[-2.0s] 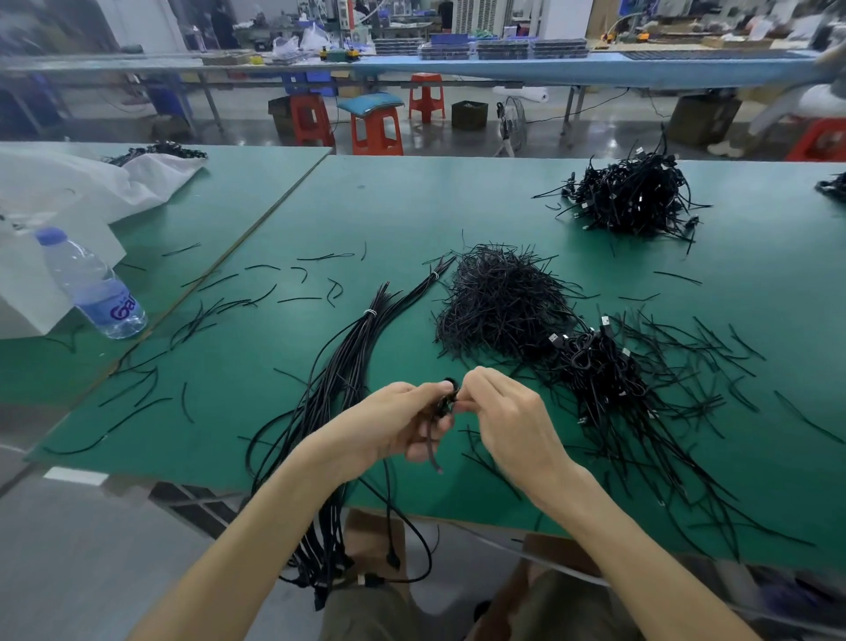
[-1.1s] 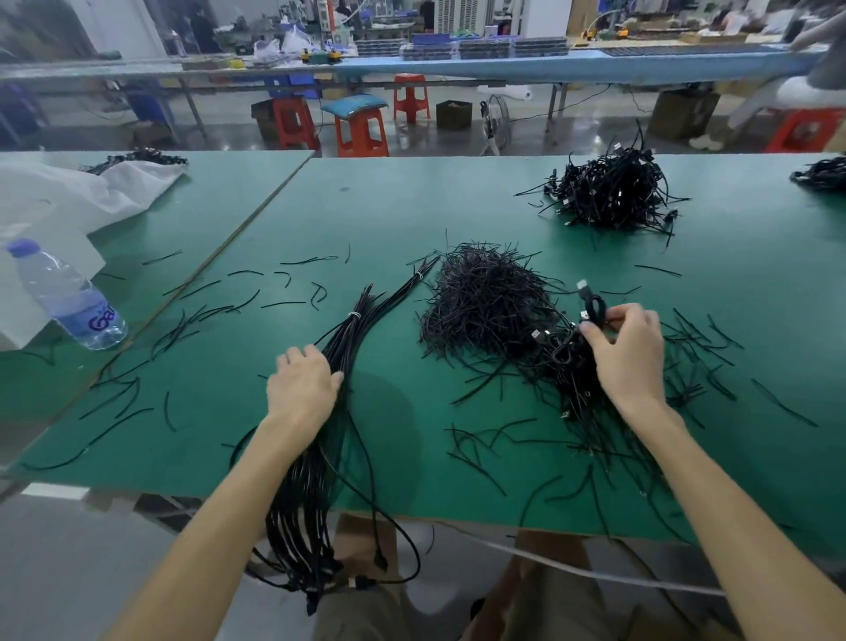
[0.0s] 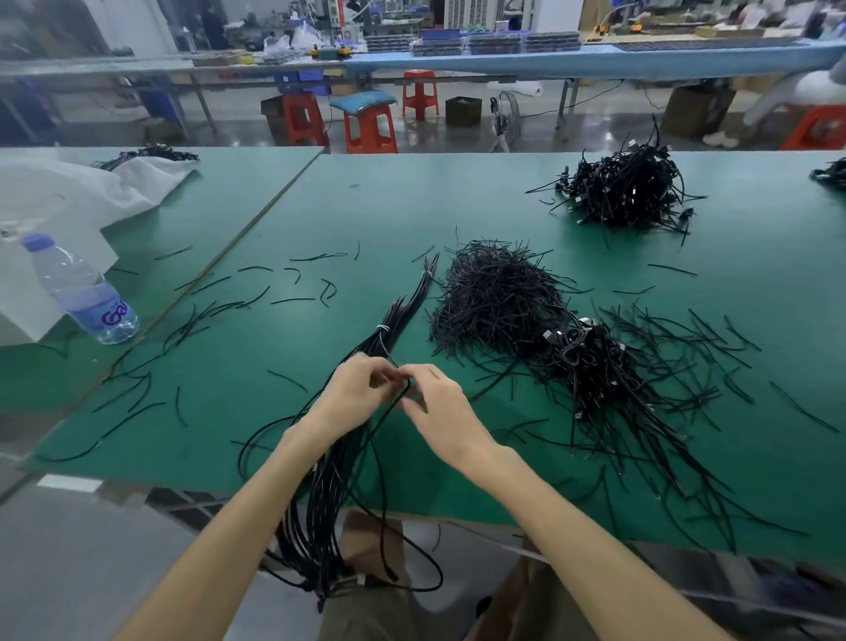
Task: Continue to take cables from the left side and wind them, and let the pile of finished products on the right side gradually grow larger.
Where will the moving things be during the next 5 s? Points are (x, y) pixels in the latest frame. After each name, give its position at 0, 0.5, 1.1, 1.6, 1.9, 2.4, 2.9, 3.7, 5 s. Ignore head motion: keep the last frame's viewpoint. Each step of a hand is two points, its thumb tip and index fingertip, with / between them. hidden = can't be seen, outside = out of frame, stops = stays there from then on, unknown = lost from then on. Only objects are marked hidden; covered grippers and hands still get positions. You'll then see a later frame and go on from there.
black USB cable: (402, 389) (400, 379) (484, 339) (430, 383) (450, 392) (435, 381) (463, 396) (461, 399) (420, 387)
bundle of long black cables: (340, 412) (326, 400) stops
left hand: (394, 382)/(397, 377) (341, 361)/(352, 321) (435, 380)/(444, 411) (448, 402)/(445, 427) (445, 387)/(440, 408) (363, 325)/(381, 323) (449, 397)/(449, 445) (463, 402)/(463, 444) (402, 358)/(446, 361)
right hand: (406, 397)/(395, 374) (410, 379)/(405, 398) (555, 332)/(536, 337) (509, 354)/(507, 279) (475, 401)/(450, 399) (462, 412)/(477, 441) (469, 376)/(503, 419) (443, 377)/(485, 412) (429, 394)/(446, 436)

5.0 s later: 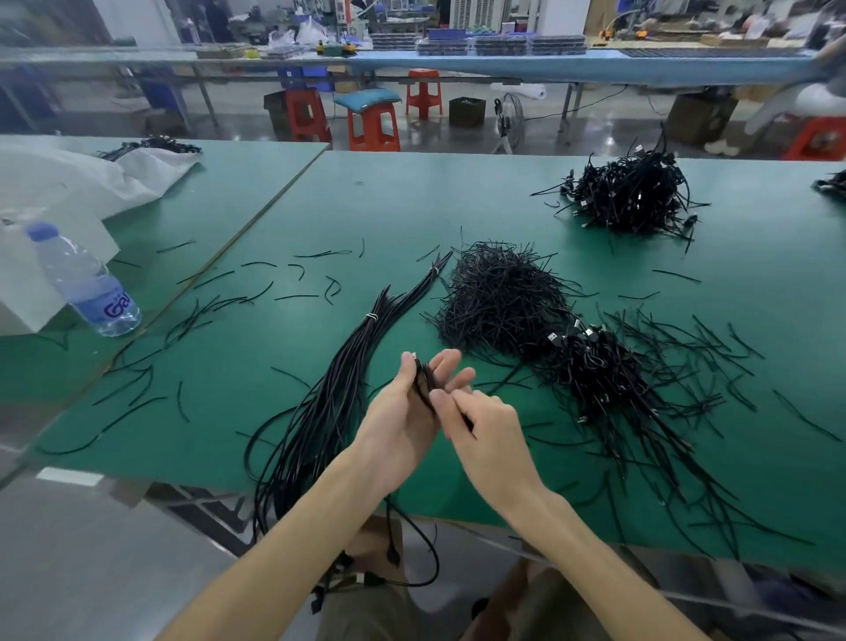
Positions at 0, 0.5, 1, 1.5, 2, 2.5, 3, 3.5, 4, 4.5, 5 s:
black USB cable: (428, 386) (438, 394) (447, 406) (454, 409) (448, 414) (449, 413) (446, 430) (402, 372) (412, 380) (430, 395) (431, 397)
black twist tie: hidden hidden hidden hidden hidden hidden hidden hidden (471, 407) (421, 395) (421, 397)
left hand: (410, 357)/(454, 361) (403, 350)/(419, 379) (450, 376)/(471, 405) (453, 382)/(465, 406) (439, 398)/(447, 416) (444, 403)/(444, 422) (445, 431)/(425, 452) (392, 374)/(399, 405) (399, 384)/(403, 415) (419, 400)/(412, 425) (418, 394)/(418, 418)
right hand: (438, 393)/(455, 435) (428, 422)/(437, 381) (436, 414)/(432, 392) (437, 413)/(452, 400) (441, 434)/(446, 410) (471, 424)/(467, 432) (472, 436)/(460, 443) (492, 423)/(509, 410) (475, 411)/(482, 418) (422, 403)/(429, 409) (425, 406)/(428, 406)

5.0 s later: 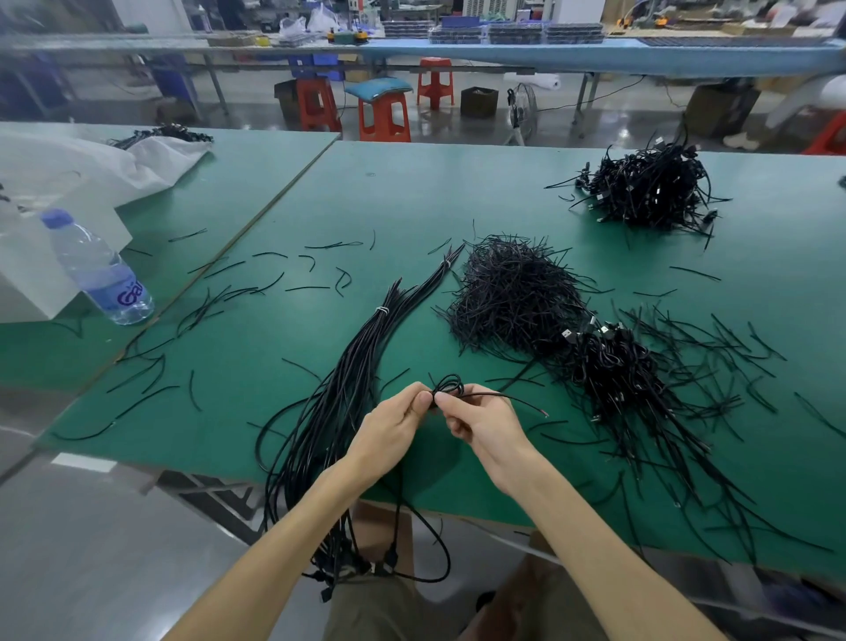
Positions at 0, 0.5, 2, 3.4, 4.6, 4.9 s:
black USB cable: (443, 391) (438, 397) (441, 394) (447, 394) (459, 368) (439, 390)
black twist tie: (432, 391) (427, 399) (448, 394) (457, 393) (459, 380) (447, 396)
left hand: (429, 389)/(429, 413) (420, 383)/(423, 423) (443, 414)/(439, 382) (434, 379)/(449, 346) (452, 369)/(449, 401) (455, 363)/(440, 375)
right hand: (436, 400)/(439, 400) (419, 405)/(430, 391) (454, 396)/(455, 397) (480, 394)/(471, 394) (482, 382)/(472, 387) (480, 390)/(462, 396)

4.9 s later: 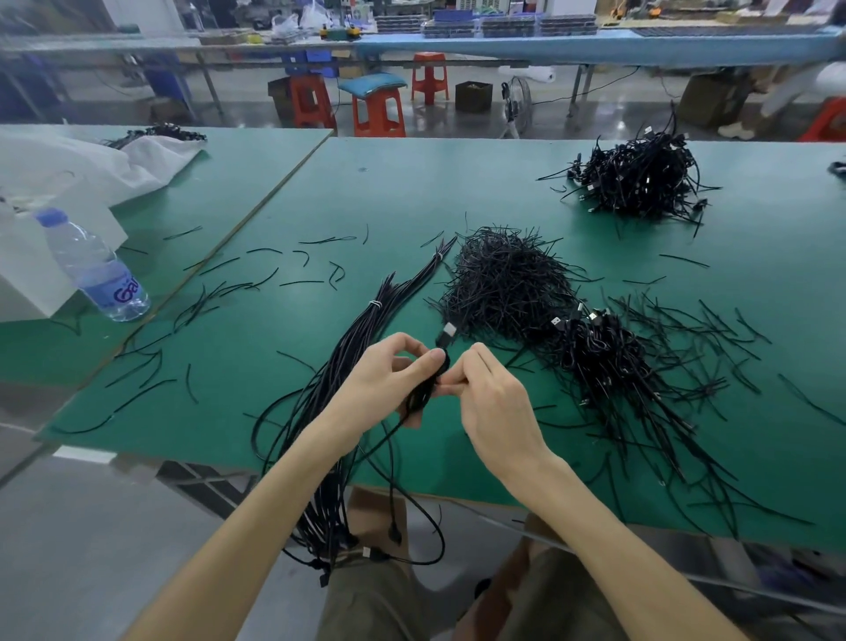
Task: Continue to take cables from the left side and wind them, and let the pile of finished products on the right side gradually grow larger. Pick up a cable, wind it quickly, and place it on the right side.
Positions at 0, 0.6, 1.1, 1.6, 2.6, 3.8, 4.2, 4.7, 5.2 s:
black USB cable: (428, 378) (593, 299) hidden hidden hidden hidden hidden hidden hidden
black USB cable: hidden hidden hidden (406, 392) (429, 387) (423, 388) (427, 384) (435, 391) (451, 344)
bundle of long black cables: (337, 386) (337, 386) (337, 389) (347, 397) (352, 352) (362, 321) (367, 313) (363, 328) (363, 328)
left hand: (444, 351)/(430, 363) (355, 378)/(334, 374) (383, 355)/(376, 364) (400, 383)/(395, 372) (363, 315)/(370, 283) (372, 279)/(386, 250) (384, 291)/(392, 293) (409, 417)/(419, 437) (335, 307)/(364, 301)
right hand: (469, 377)/(451, 383) (582, 319)/(609, 303) (465, 403)/(461, 366) (400, 407)/(397, 389) (429, 380)/(410, 392) (420, 382)/(408, 394) (425, 381)/(409, 392) (453, 370)/(434, 389) (479, 369)/(454, 383)

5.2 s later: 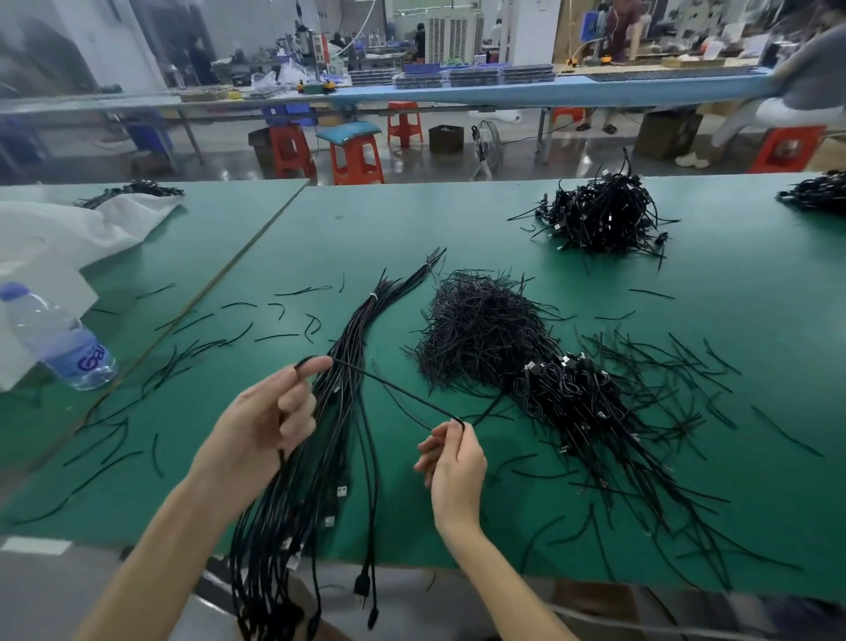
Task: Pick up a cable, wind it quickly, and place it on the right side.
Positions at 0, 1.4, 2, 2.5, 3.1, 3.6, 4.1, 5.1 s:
black USB cable: (423, 403) (408, 416) (397, 441) (423, 440) (410, 483) (427, 440) (420, 443) (397, 438)
left hand: (300, 377)/(332, 367) (384, 421)/(390, 444) (409, 444)/(400, 462) (380, 430)/(381, 427) (406, 407)/(397, 457) (437, 457)/(444, 465) (420, 454)/(431, 456) (382, 404)/(428, 397)
right hand: (455, 424)/(431, 441) (454, 443)/(485, 382) (406, 461)/(417, 441) (432, 452)/(449, 473) (409, 481)/(448, 507) (438, 407)/(447, 462) (434, 405)/(437, 461) (402, 449)/(412, 487)

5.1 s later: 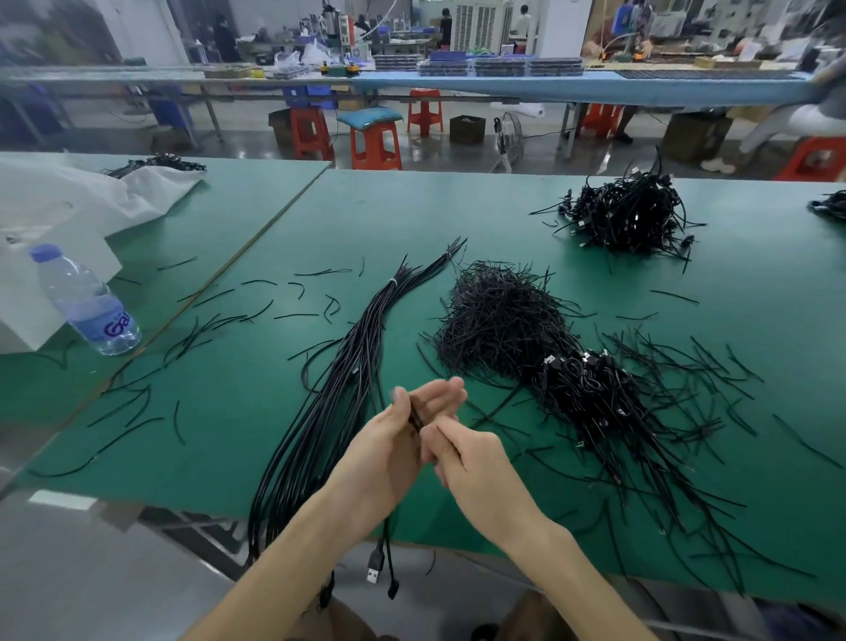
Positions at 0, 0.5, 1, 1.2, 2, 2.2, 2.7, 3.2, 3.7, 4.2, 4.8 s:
black USB cable: (418, 420) (443, 442) (383, 408) (422, 439) (408, 400) (411, 406) (419, 420) (424, 421) (433, 444) (422, 417) (391, 376)
left hand: (405, 385)/(449, 382) (453, 458)/(458, 474) (348, 341)/(358, 357) (428, 449)/(429, 480) (371, 356)/(387, 378) (375, 363)/(393, 387) (412, 392)/(443, 414) (419, 403)/(429, 423) (425, 432)/(413, 439) (417, 408)/(406, 442) (382, 372)/(395, 401)
right hand: (423, 430)/(432, 469) (446, 396)/(472, 451) (438, 430)/(459, 466) (447, 409)/(490, 428) (404, 431)/(416, 410) (398, 438)/(413, 382) (426, 440)/(414, 388) (424, 437)/(424, 436) (453, 445)/(441, 448) (444, 438)/(444, 386) (454, 355)/(478, 354)

